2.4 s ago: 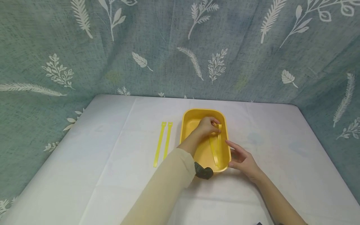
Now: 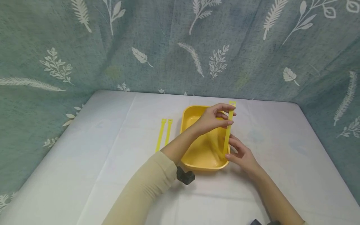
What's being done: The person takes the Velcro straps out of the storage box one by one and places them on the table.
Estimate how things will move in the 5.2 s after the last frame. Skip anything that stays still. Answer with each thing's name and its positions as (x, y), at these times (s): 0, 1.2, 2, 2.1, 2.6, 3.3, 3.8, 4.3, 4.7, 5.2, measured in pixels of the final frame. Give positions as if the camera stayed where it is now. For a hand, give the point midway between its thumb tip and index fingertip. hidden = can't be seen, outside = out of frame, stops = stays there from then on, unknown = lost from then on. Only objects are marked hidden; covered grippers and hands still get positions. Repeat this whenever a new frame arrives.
yellow Velcro strap: (228, 129) (228, 112) (213, 99) (208, 99) (186, 104) (158, 119) (148, 137) (150, 140) stops
left hand: (226, 116) (220, 95) (204, 83) (200, 82) (178, 88) (151, 106) (144, 123) (147, 129) stops

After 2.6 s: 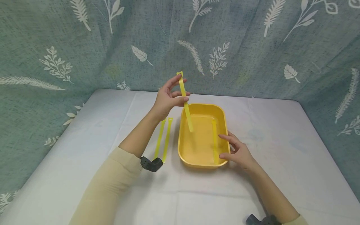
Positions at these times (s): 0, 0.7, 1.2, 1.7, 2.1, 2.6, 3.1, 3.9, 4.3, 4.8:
yellow Velcro strap: (186, 103) (158, 118) (149, 136) stops
left hand: (178, 86) (151, 104) (144, 122) (148, 128) (147, 128) (148, 129) (150, 116) (180, 100) (197, 100) (206, 115)

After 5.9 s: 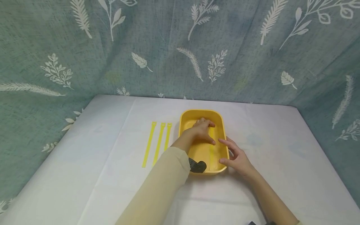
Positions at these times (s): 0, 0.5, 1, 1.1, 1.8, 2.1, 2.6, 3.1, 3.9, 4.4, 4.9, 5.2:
yellow Velcro strap: (212, 149) (214, 147) (212, 140) (211, 139) (207, 135) (205, 133) (201, 127) (189, 123) (161, 128) (144, 133) (139, 143) (137, 145)
left hand: (208, 134) (207, 133) (207, 127) (208, 128) (206, 118) (204, 117) (199, 110) (185, 106) (159, 109) (142, 115) (138, 126) (136, 130)

